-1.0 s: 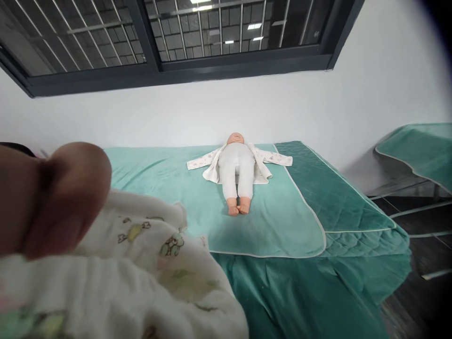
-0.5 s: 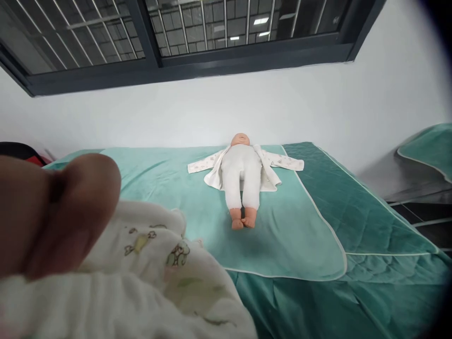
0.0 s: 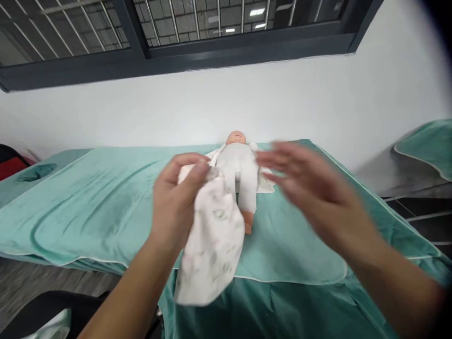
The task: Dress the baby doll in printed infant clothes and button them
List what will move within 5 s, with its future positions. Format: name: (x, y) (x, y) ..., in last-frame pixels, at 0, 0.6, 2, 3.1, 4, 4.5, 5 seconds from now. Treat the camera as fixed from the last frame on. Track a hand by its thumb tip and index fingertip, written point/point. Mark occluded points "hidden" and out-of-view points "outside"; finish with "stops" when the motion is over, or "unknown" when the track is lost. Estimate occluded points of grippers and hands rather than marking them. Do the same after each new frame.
white printed baby pants: (210, 235) (260, 193) (242, 218) (240, 241) (242, 238) (242, 225) (242, 210)
left hand: (199, 159)/(196, 161) (251, 184)/(246, 182) (241, 207)/(248, 200) (251, 217)/(247, 215) (250, 225)/(251, 213) (252, 199)/(250, 193) (243, 184)/(245, 178)

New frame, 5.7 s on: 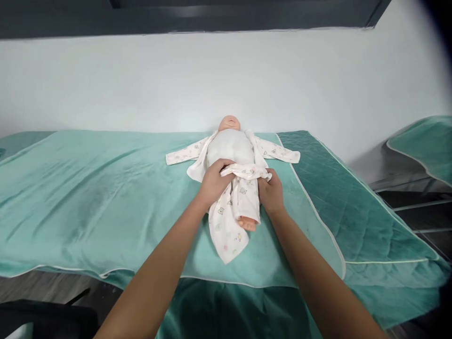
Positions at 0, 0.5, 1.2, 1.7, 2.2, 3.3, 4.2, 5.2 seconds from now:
white printed baby pants: (234, 205) (229, 211) (231, 207) (231, 205) (230, 202) (232, 204) (237, 229) (237, 222)
left hand: (233, 174)/(236, 165) (222, 177)/(221, 170) (224, 177)/(222, 173) (215, 168)/(216, 170) (214, 167)/(215, 167) (226, 188)/(218, 185) (219, 240)/(216, 243) (224, 233)/(222, 216)
right hand: (258, 174)/(258, 175) (243, 184)/(240, 170) (228, 163)/(233, 167) (224, 169)/(221, 170) (224, 179)/(220, 176) (229, 183)/(226, 181) (235, 201)/(232, 198) (231, 199)/(232, 198)

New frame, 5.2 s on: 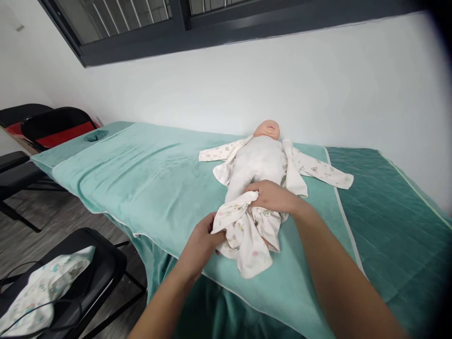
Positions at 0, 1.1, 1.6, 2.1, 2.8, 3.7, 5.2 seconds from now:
white printed baby pants: (249, 231) (247, 204) stops
white printed baby shirt: (296, 169) (296, 169) (296, 169) (296, 169) (293, 163) (290, 169) (303, 177)
left hand: (229, 236)/(233, 219) (218, 191)/(215, 189) (222, 195)/(222, 196) (214, 188)/(213, 186) (216, 153)/(214, 159) (208, 160)/(207, 157) (207, 164)/(211, 161)
right hand: (246, 206)/(247, 205) (249, 182)/(253, 186) (248, 183)/(249, 185) (252, 175)/(253, 185) (257, 166)/(253, 168) (291, 169)/(295, 176) (322, 174)/(327, 175)

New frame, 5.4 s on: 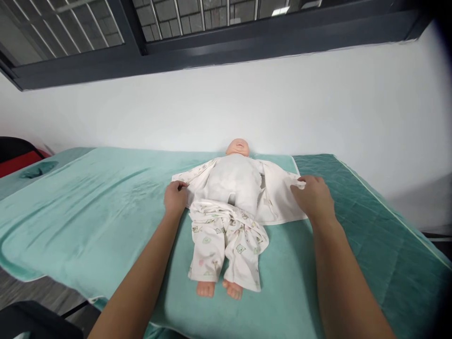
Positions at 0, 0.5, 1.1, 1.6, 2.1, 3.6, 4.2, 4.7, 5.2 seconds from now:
white printed baby shirt: (279, 194) (282, 189) (277, 188) (262, 176) stops
left hand: (182, 190)/(187, 186) (184, 188)/(187, 186) (190, 187)/(193, 184) (212, 207)/(209, 207) (208, 186)/(203, 188) (209, 201)/(210, 195) (208, 199)/(208, 194) (209, 200)/(211, 195) (211, 203)/(218, 198)
right hand: (292, 185)/(296, 181) (233, 203)/(241, 210) (234, 222)/(243, 218) (238, 204)/(243, 207) (248, 189)/(250, 191) (252, 219)/(254, 217) (257, 210)/(262, 213) (256, 188)/(261, 195) (255, 204)/(256, 203)

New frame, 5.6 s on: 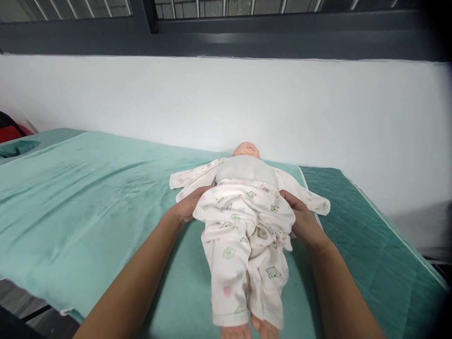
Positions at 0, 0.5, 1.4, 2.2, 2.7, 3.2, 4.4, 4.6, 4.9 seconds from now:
white printed baby pants: (245, 240) (244, 239) (242, 246) (241, 248) (241, 247) (243, 246) (241, 251) (240, 250) (240, 254)
left hand: (222, 207)/(225, 200) (224, 205)/(228, 201) (226, 196)/(229, 185) (227, 198)/(230, 191) (229, 198)/(231, 194) (229, 202)/(231, 195) (223, 198)/(224, 191) (223, 199)/(224, 194) (227, 203)/(224, 200)
right hand: (272, 207)/(279, 209) (269, 205)/(276, 207) (267, 203)/(265, 194) (262, 215)/(257, 213) (267, 209)/(264, 206) (264, 205)/(265, 196) (274, 196)/(277, 194) (265, 202)/(269, 202) (261, 210)/(268, 208)

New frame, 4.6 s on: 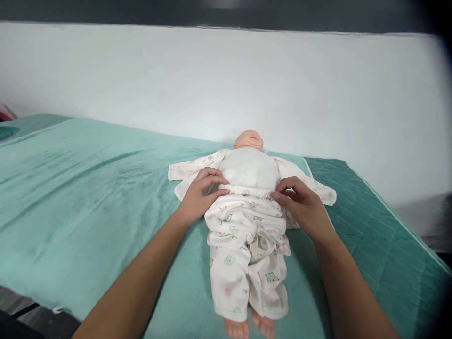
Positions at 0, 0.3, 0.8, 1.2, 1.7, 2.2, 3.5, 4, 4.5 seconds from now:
white printed baby pants: (247, 245) (248, 249) (247, 241) (249, 238) (248, 240) (247, 240) (246, 230) (245, 226) (248, 223)
left hand: (228, 190)/(229, 184) (232, 194)/(228, 191) (229, 173)/(225, 175) (231, 172)/(228, 174) (233, 177)/(231, 174) (230, 170)/(228, 174) (235, 161)/(233, 164) (233, 151)/(227, 155) (227, 149)/(224, 150)
right hand: (274, 194)/(278, 193) (269, 202)/(277, 200) (270, 182)/(276, 187) (270, 179)/(272, 182) (271, 182)/(275, 182) (266, 180)/(270, 181) (264, 164)/(262, 169) (264, 154)/(265, 163) (264, 152)/(264, 160)

